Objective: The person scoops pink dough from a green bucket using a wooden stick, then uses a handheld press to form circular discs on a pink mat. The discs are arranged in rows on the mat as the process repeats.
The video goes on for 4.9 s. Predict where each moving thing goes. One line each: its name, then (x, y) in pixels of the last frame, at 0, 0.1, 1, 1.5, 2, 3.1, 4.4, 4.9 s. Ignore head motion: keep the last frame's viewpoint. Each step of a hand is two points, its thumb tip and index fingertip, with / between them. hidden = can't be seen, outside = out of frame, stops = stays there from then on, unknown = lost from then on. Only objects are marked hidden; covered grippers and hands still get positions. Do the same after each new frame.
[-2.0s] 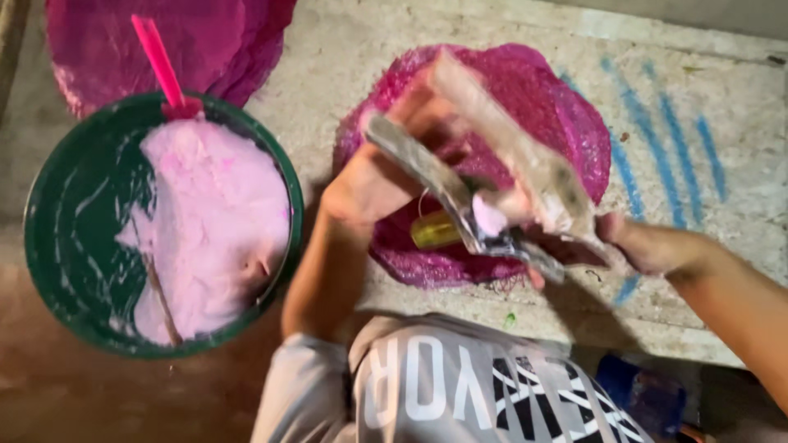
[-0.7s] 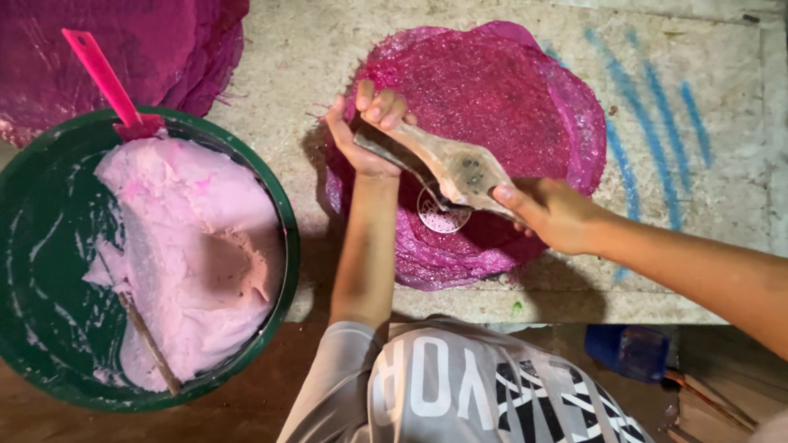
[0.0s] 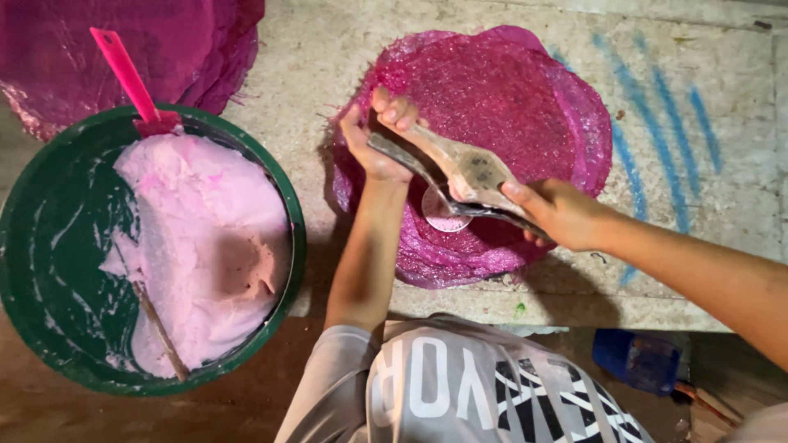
wooden dough press with brass nozzle: (465, 182) (469, 177) (597, 168) (469, 185) (424, 155) (433, 136) (627, 206) (469, 332)
white plastic ring: (447, 207) (447, 207) (430, 164) (427, 172) (427, 172) (427, 172) (405, 113) (407, 106)
left hand: (355, 108)/(378, 112) (357, 107)/(379, 111) (437, 201)/(416, 121) (338, 95)/(409, 80) (298, 101)/(330, 112) (317, 73)/(348, 86) (415, 146)/(397, 60) (487, 356)/(510, 285)
right hand: (509, 185)/(518, 222) (509, 185)/(513, 209) (663, 231)/(573, 211) (531, 183)/(507, 220) (467, 150)/(490, 192) (481, 129)/(500, 164) (647, 255)/(583, 243) (546, 370)/(546, 299)

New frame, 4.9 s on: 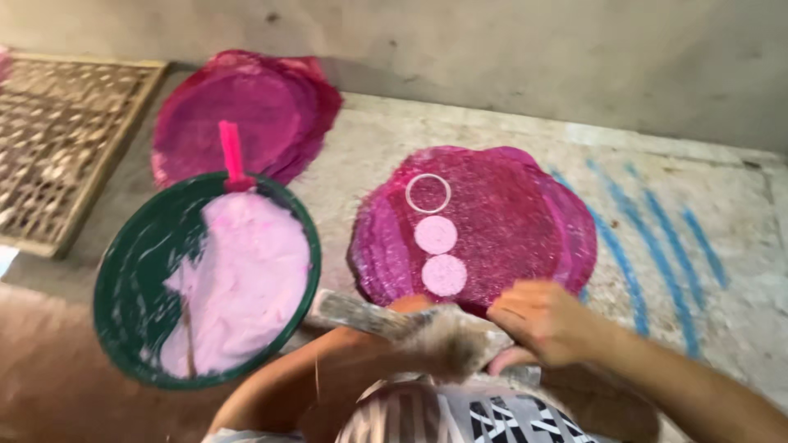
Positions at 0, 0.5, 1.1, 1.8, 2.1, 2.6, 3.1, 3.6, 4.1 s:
wooden dough press with brass nozzle: (437, 338) (361, 432) (112, 308) (48, 313) (49, 315) outside (128, 316) (125, 317) (85, 316)
wooden stick with blade: (187, 330) (187, 330) (200, 289) (212, 251) (200, 249) (190, 285) (212, 276) (219, 287) (215, 279)
left hand: (451, 368)/(476, 310) (342, 438)/(362, 394) (145, 360)/(146, 348) (82, 319)/(51, 309) (86, 323)/(55, 312) (34, 313)/(9, 311) (143, 311)/(140, 283) (148, 317)/(116, 283) (103, 317)/(81, 289)
right hand: (492, 370)/(498, 314) (421, 421)/(425, 409) (171, 263)/(138, 235) (215, 264)/(197, 249) (211, 251)/(216, 249) (188, 289)/(156, 293) (158, 311)/(142, 302) (155, 321)/(141, 305) (153, 319)/(132, 297)

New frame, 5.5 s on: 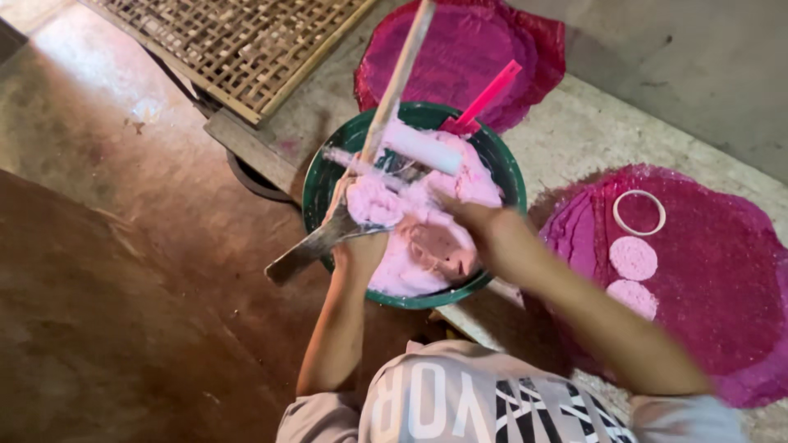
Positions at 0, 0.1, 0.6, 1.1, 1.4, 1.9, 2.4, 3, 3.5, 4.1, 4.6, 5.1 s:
wooden dough press with brass nozzle: (367, 191) (356, 186) (357, 182) (496, 237) (601, 309) (726, 337) outside outside outside (746, 308) (709, 261) (708, 265)
white plastic ring: (639, 213) (639, 213) (639, 213) (639, 213) (639, 213) (639, 213) (639, 213) (639, 213) (628, 290) (679, 272) stops
wooden stick with blade: (425, 197) (424, 235) (428, 244) (418, 238) (412, 235) stops
stack of round pink mesh mats: (671, 281) (671, 281) (671, 281) (671, 281) (671, 281) (671, 281) (660, 279) (672, 282) (711, 274) stops
left hand: (380, 202)/(358, 167) (375, 196)/(347, 160) (370, 190)/(333, 154) (481, 262)/(505, 244) (554, 328)/(572, 300) (721, 360)/(726, 344) (607, 208)/(586, 194) (595, 324)/(572, 289) (633, 317)/(642, 246) (689, 202)/(741, 193) (625, 177)/(647, 173) (627, 186)/(646, 184)
right hand: (462, 246)/(436, 197) (453, 258)/(428, 221) (457, 263)/(433, 234) (603, 227)/(552, 157) (755, 343)/outside outside outside/(763, 388) outside/(770, 382) outside/(763, 383) outside/(723, 378) (773, 286)/(729, 336) (763, 289)/(741, 335)

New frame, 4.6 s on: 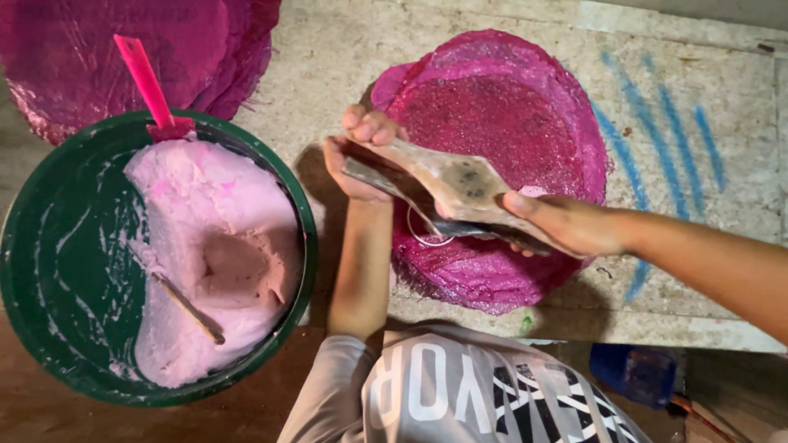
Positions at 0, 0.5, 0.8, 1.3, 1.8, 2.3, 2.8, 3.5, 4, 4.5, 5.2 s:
wooden dough press with brass nozzle: (453, 197) (459, 194) (445, 189) (457, 190) (446, 191) (535, 218) (562, 217) (434, 164) (424, 154) (412, 153) (414, 138)
white plastic ring: (431, 221) (431, 221) (431, 221) (431, 221) (431, 221) (428, 230) (419, 179) (406, 181) stops
left hand: (327, 144)/(349, 126) (348, 141)/(368, 126) (332, 118)/(353, 115) (349, 130)/(369, 124) (347, 122)/(379, 110) (432, 260)/(426, 189) (428, 214)/(408, 143) (299, 90)/(344, 98) (314, 95)/(338, 106) (295, 80)/(322, 98) (298, 73)/(332, 82)
right hand: (514, 196)/(508, 245) (508, 202)/(516, 241) (488, 205)/(493, 232) (499, 206)/(500, 234) (497, 212)/(486, 217) (587, 281)/(526, 248) (609, 285)/(547, 244) (486, 161)/(495, 206) (466, 154)/(495, 190) (451, 153)/(468, 186) (462, 140)/(469, 166)

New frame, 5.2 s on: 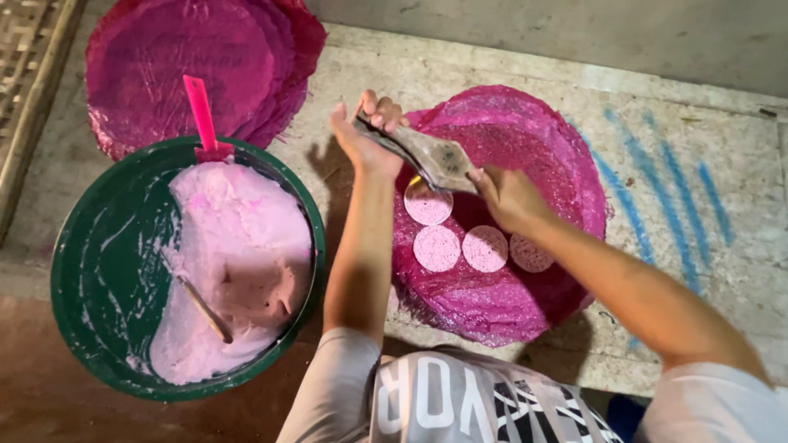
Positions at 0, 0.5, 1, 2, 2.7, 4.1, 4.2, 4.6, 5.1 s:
wooden dough press with brass nozzle: (437, 165) (528, 185) (575, 201) (597, 215) (495, 357) (57, 308) (43, 313) (46, 317) (30, 323)
white plastic ring: (428, 201) (435, 200) (433, 193) (447, 161) (443, 156) stops
pink plastic spatula: (203, 118) (203, 118) (203, 118) (203, 118) (203, 118) (208, 133) (187, 114) (166, 179) (124, 265)
left hand: (343, 107)/(370, 115) (449, 224)/(423, 169) (445, 211)/(447, 186) (461, 190)/(442, 135) (481, 381)/(499, 340) (101, 318)/(95, 318) (92, 323)/(88, 323) (89, 328)/(86, 324) (75, 329)/(74, 321)
right hand: (479, 168)/(485, 194) (568, 221)/(525, 224) (604, 247)/(555, 245) (622, 264)/(574, 253) (579, 411)/(558, 334) (215, 151)/(226, 146) (192, 148)/(204, 143) (180, 207)/(185, 205) (144, 255)/(141, 258)

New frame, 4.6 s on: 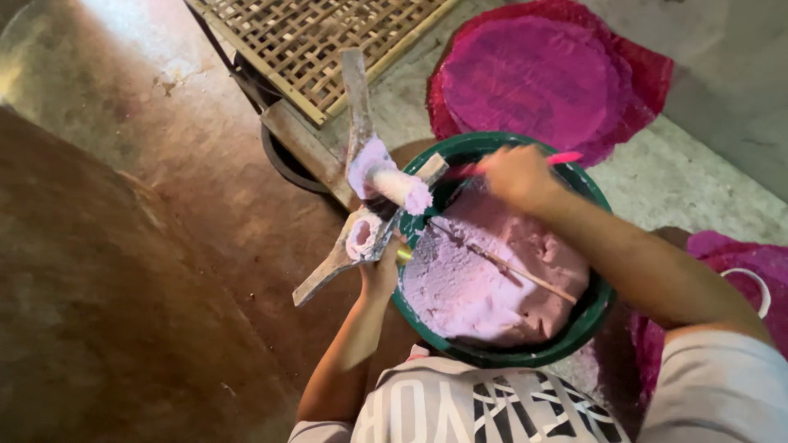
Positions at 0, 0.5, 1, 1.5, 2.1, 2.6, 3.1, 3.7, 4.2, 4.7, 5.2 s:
wooden dough press with brass nozzle: (373, 209) (362, 206) (348, 211) (351, 209) (362, 198) (365, 204) (365, 203) (368, 201) (366, 202) stops
wooden stick with blade: (505, 263) (505, 263) (505, 263) (505, 263) (505, 263) (505, 263) (515, 245) (517, 210) (563, 258) (522, 228) (572, 202)
pink plastic spatula: (511, 165) (455, 211) (463, 175) (479, 221) (482, 190) (592, 152) (603, 147) stops
left hand: (392, 237)/(390, 232) (385, 231)/(384, 224) (375, 229)/(376, 217) (375, 228)/(375, 215) (385, 227)/(385, 219) (385, 226)/(385, 221) (386, 227)/(386, 222) (388, 228)/(389, 223) (389, 227)/(390, 219) (387, 228)/(386, 220) (385, 227)/(383, 218)
right hand: (484, 187)/(485, 186) (451, 208)/(444, 207) (462, 210)/(430, 208) (472, 228)/(457, 231) (471, 185)/(477, 184) (523, 211)/(538, 193) (537, 256)/(516, 239) (535, 230)/(522, 208) (603, 272)/(595, 254) (534, 239)/(516, 208) (576, 216)/(540, 197)

